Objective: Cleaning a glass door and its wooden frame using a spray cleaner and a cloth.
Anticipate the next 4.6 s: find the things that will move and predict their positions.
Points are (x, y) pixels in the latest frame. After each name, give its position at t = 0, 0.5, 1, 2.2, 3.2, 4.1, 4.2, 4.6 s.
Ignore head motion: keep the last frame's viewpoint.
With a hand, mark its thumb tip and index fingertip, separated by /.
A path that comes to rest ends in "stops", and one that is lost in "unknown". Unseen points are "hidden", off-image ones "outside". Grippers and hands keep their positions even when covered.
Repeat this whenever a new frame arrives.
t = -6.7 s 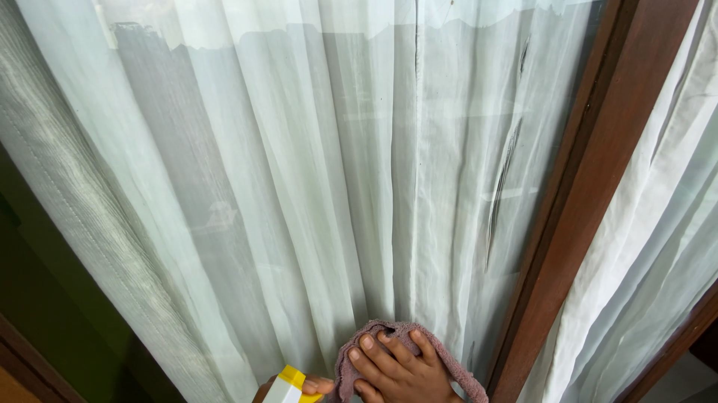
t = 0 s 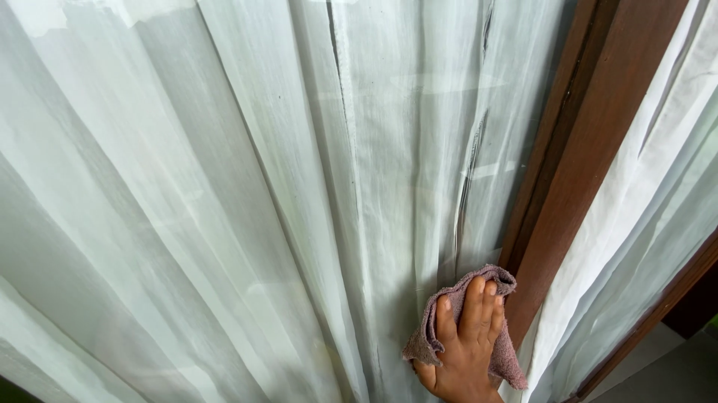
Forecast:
mauve cleaning cloth: (467, 327) (500, 247) (488, 347) hidden (490, 155) (443, 172) (386, 200) (341, 323)
right hand: (414, 344)/(444, 294) (452, 240)/(485, 181) (485, 359)/(488, 334) unknown

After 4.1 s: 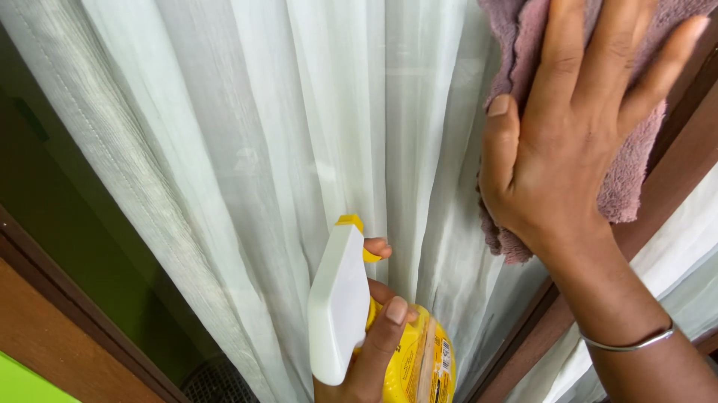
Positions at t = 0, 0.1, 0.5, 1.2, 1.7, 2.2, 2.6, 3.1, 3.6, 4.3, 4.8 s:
mauve cleaning cloth: (578, 106) (509, 129) (411, 259) (421, 154) (347, 288) (348, 261) (368, 332) (288, 218) (366, 339) (516, 253) (484, 317)
yellow spray bottle with white head: (370, 325) (354, 339) (323, 349) (281, 380) (226, 388) outside outside outside outside (326, 386) (343, 379)
left hand: (401, 313)/(368, 245) (382, 329)/(355, 265) (339, 326)/(339, 308) (300, 381)/(294, 301) (236, 377)/(243, 312) outside/(253, 337) outside/(237, 334) outside/(230, 369) outside/(244, 382) (323, 367)/(349, 346) (374, 401)/(375, 342)
right hand: (504, 86)/outside (418, 139)/(465, 47) (351, 289)/(340, 250) (308, 135)/(338, 71) (293, 312)/(258, 296) (291, 287)/(281, 246) (325, 346)/(308, 324) (205, 248)/(195, 203) (322, 359)/(308, 335) (467, 258)/(504, 217) (446, 318)/(471, 291)

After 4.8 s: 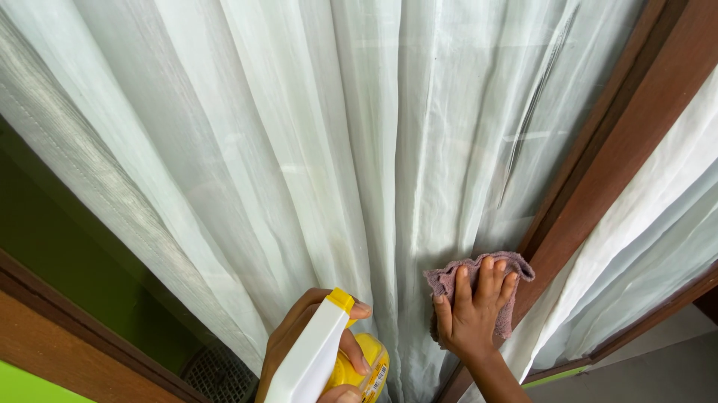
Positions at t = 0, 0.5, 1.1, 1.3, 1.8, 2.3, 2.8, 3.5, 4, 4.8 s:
mauve cleaning cloth: (477, 291) (536, 206) (518, 282) (555, 226) (550, 267) (512, 316) (550, 264) (488, 343) (521, 311) (593, 248)
yellow spray bottle with white head: (328, 358) (331, 354) (325, 360) (330, 355) (344, 355) (388, 354) (429, 343) stops
left hand: (359, 379)/(360, 320) (327, 334)/(351, 314) (329, 353)/(346, 330) (340, 355)/(353, 333) (362, 360)/(366, 341) (410, 357)/(417, 349) (472, 372)/(470, 318) (459, 380)/(459, 332) (452, 374)/(457, 329) (453, 360)/(453, 335)
right hand: (439, 293)/(463, 266) (483, 200)/(525, 153) (484, 279)/(509, 250) (516, 222)/(551, 184) (542, 263)/(593, 244) (503, 310)/(547, 297) (538, 254)/(599, 233) (500, 332)/(522, 319) (505, 309)/(539, 291) (548, 257)/(604, 234)

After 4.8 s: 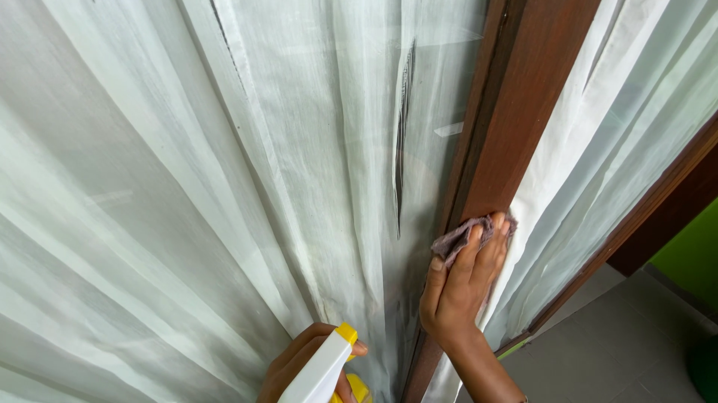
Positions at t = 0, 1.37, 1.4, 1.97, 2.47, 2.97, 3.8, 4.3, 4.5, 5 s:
mauve cleaning cloth: (471, 241) (429, 221) (431, 222) (423, 330) (417, 338) (382, 341) (451, 351) (492, 340) (512, 331) (544, 317)
yellow spray bottle with white head: (328, 372) (295, 388) (293, 386) (322, 380) (334, 369) (338, 370) (441, 401) (449, 398) (437, 393) (377, 376)
left hand: (360, 384)/(355, 359) outside/(331, 345) outside/(330, 341) (349, 395)/(357, 299) (366, 373)/(369, 306) (371, 376)/(377, 324) outside/(465, 384) outside/(461, 388) (435, 399)/(460, 367) (404, 377)/(413, 363)
right hand: (439, 256)/(475, 227) (373, 223)/(392, 184) (382, 215)/(398, 185) (440, 281)/(424, 238) (448, 292)/(434, 258) (429, 338)/(402, 343) unknown

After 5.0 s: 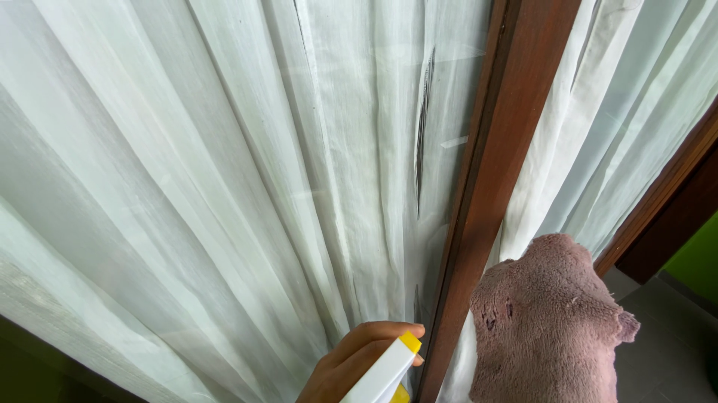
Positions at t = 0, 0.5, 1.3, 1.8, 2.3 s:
mauve cleaning cloth: (547, 325) (429, 209) (474, 166) (470, 182) (336, 224)
yellow spray bottle with white head: (381, 375) (364, 370) (338, 361) (318, 357) (318, 365)
left hand: (408, 375)/(417, 363) (397, 377)/(398, 363) (340, 356)/(366, 348) (350, 384)/(348, 334) (321, 350)/(349, 346)
right hand: (509, 325)/(532, 301) (404, 216)/(408, 192) (415, 188)/(455, 118) (406, 199)/(424, 193) (288, 274)/(282, 213)

